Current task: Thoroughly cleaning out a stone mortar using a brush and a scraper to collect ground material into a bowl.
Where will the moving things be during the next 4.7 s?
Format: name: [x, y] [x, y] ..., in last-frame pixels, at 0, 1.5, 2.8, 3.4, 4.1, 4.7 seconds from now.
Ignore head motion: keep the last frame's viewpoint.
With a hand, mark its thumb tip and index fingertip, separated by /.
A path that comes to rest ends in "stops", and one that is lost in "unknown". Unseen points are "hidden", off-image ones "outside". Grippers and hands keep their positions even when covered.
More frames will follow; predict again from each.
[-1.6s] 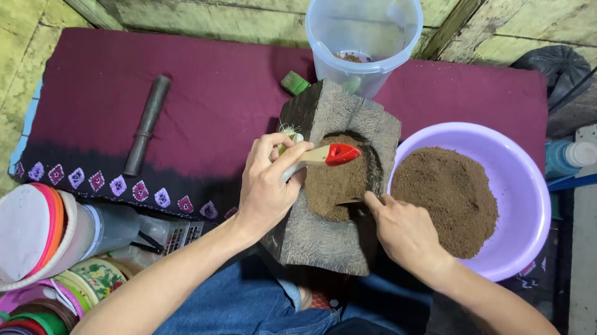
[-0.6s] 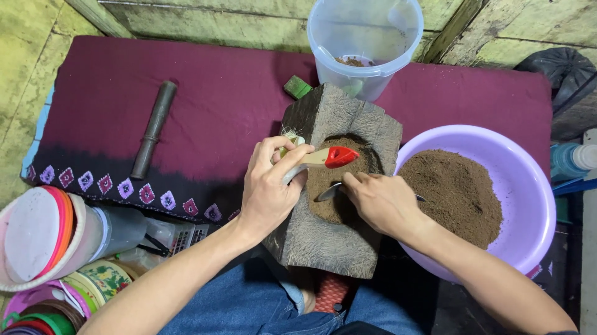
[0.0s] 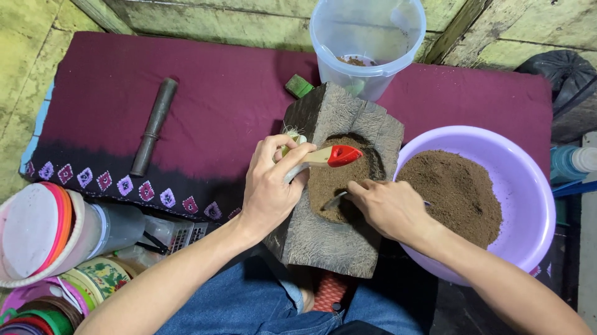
paintbrush with red-tipped wooden handle: [312, 155] [314, 155] [315, 156] [311, 156] [380, 208] [394, 172]
metal spoon used as scraper: [347, 195] [341, 201] [364, 189] [350, 204] [405, 183] [483, 197]
left hand: [307, 164]/[314, 148] [308, 163]/[314, 148] [308, 164]/[312, 151] [307, 166]/[312, 149] [378, 227]/[373, 211] [398, 180]/[399, 169]
right hand: [356, 197]/[356, 193] [350, 207]/[353, 204] [362, 201]/[369, 197] [354, 215]/[370, 209] [434, 188]/[405, 182] [488, 211]/[488, 204]

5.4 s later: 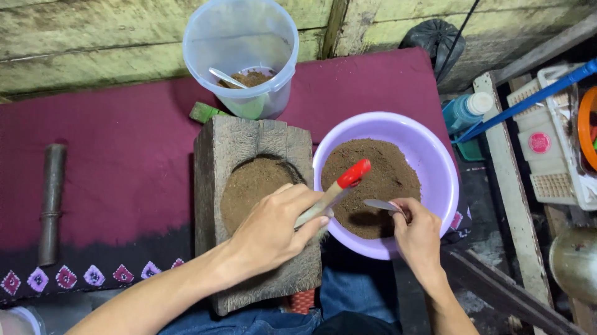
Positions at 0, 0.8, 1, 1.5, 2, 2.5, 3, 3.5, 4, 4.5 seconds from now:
paintbrush with red-tipped wooden handle: [323, 205] [373, 181] [387, 195] [405, 214] [396, 206] [387, 192] [379, 175] [383, 179] [380, 174] [379, 171]
metal spoon used as scraper: [392, 207] [424, 238] [391, 238] [410, 257] [408, 252] [408, 239] [403, 233] [405, 234] [409, 232] [407, 229]
left hand: [322, 220]/[327, 200] [384, 178]/[375, 180] [397, 203]/[395, 197] [408, 227]/[387, 220] [403, 217]/[384, 212] [398, 203]/[398, 199] [388, 185]/[391, 181] [392, 189]/[387, 188] [389, 184]/[387, 180] [386, 181]/[380, 180]
right hand: [395, 208]/[390, 204] [396, 216]/[419, 194] [376, 231]/[378, 220] [407, 255]/[402, 245] [407, 240]/[401, 235] [379, 235]/[395, 220] [375, 224]/[379, 216] [399, 225]/[395, 227] [380, 225]/[383, 219] [378, 225]/[378, 223]

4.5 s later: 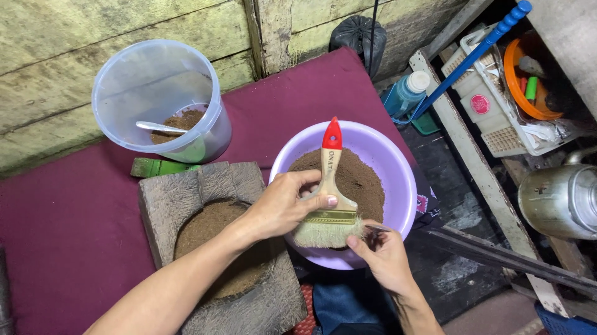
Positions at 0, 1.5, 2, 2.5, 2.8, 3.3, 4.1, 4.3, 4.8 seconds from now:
paintbrush with red-tipped wooden handle: [328, 191] [350, 181] [335, 190] [264, 223] [202, 243] [76, 282] [144, 268] stops
metal spoon used as scraper: [375, 234] [384, 235] [371, 232] [325, 236] [307, 220] [231, 208] [213, 262] [213, 222] [213, 260]
left hand: [337, 200]/[332, 199] [338, 224]/[333, 207] [320, 230]/[310, 227] [279, 256]/[235, 254] [219, 260]/[228, 254] [98, 277]/[73, 253] [155, 269]/[144, 247] [156, 269]/[145, 248] [151, 278]/[142, 252]
right hand: [347, 238]/[348, 235] [360, 227]/[356, 218] [352, 225]/[352, 214] [299, 246]/[297, 231] [290, 226]/[293, 210] [246, 215]/[241, 211] [229, 264]/[227, 261] [231, 228]/[228, 225] [234, 257]/[225, 256]

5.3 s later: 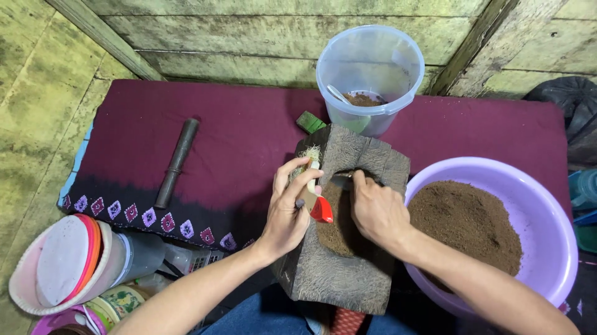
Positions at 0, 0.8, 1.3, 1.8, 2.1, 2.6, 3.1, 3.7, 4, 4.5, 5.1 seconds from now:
metal spoon used as scraper: [350, 175] [335, 203] [351, 201] [341, 219] [339, 236] [334, 205] [338, 197] [339, 236] [342, 200] [339, 237] [351, 183]
left hand: [300, 202]/[324, 174] [311, 192]/[323, 176] [311, 193]/[320, 178] [305, 196]/[320, 179] [309, 195]/[319, 180] [308, 195]/[321, 177] [309, 195]/[320, 179] [309, 193]/[321, 177] [308, 195]/[321, 176] [309, 199]/[318, 174] [305, 195]/[320, 176]
right hand: [362, 197]/[360, 189] [345, 213]/[344, 206] [359, 211]/[363, 208] [355, 226]/[351, 223] [356, 240]/[351, 238] [343, 214]/[341, 212] [349, 208]/[348, 207] [358, 239]/[348, 237] [351, 210]/[351, 205] [365, 242]/[349, 233] [362, 192]/[361, 189]

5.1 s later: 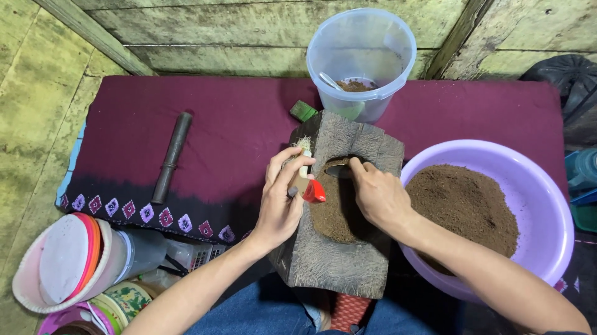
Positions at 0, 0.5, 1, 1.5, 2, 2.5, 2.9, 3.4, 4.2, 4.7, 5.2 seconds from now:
metal spoon used as scraper: [347, 170] [341, 227] [351, 184] [347, 216] [338, 179] [341, 219] [344, 185] [348, 175] [348, 201] [339, 208] [343, 221]
left hand: [299, 182]/[313, 162] [300, 186]/[312, 163] [305, 181]/[313, 168] [305, 181]/[313, 168] stops
right hand: [358, 178]/[357, 175] [366, 236]/[346, 218] [364, 192]/[363, 187] [373, 223]/[358, 211] [357, 187]/[348, 179] [358, 218]/[351, 217] [363, 190]/[355, 186] [359, 181]/[360, 177] [358, 205]/[359, 203] [350, 211]/[344, 209] [358, 224]/[352, 221]

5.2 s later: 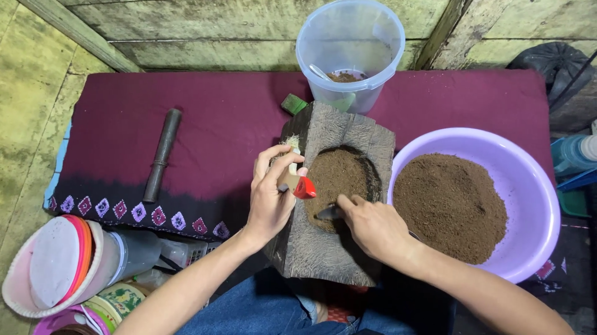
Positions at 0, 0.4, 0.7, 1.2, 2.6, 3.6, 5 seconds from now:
metal spoon used as scraper: [337, 211] [330, 163] [321, 200] [339, 207] [347, 164] [350, 190] [348, 162]
right hand: [352, 214]/[345, 211] [343, 172]/[338, 168] [332, 202]/[328, 196] [360, 208]/[351, 203] [355, 172]/[358, 168] [358, 194]/[365, 195] [359, 166]/[357, 163]

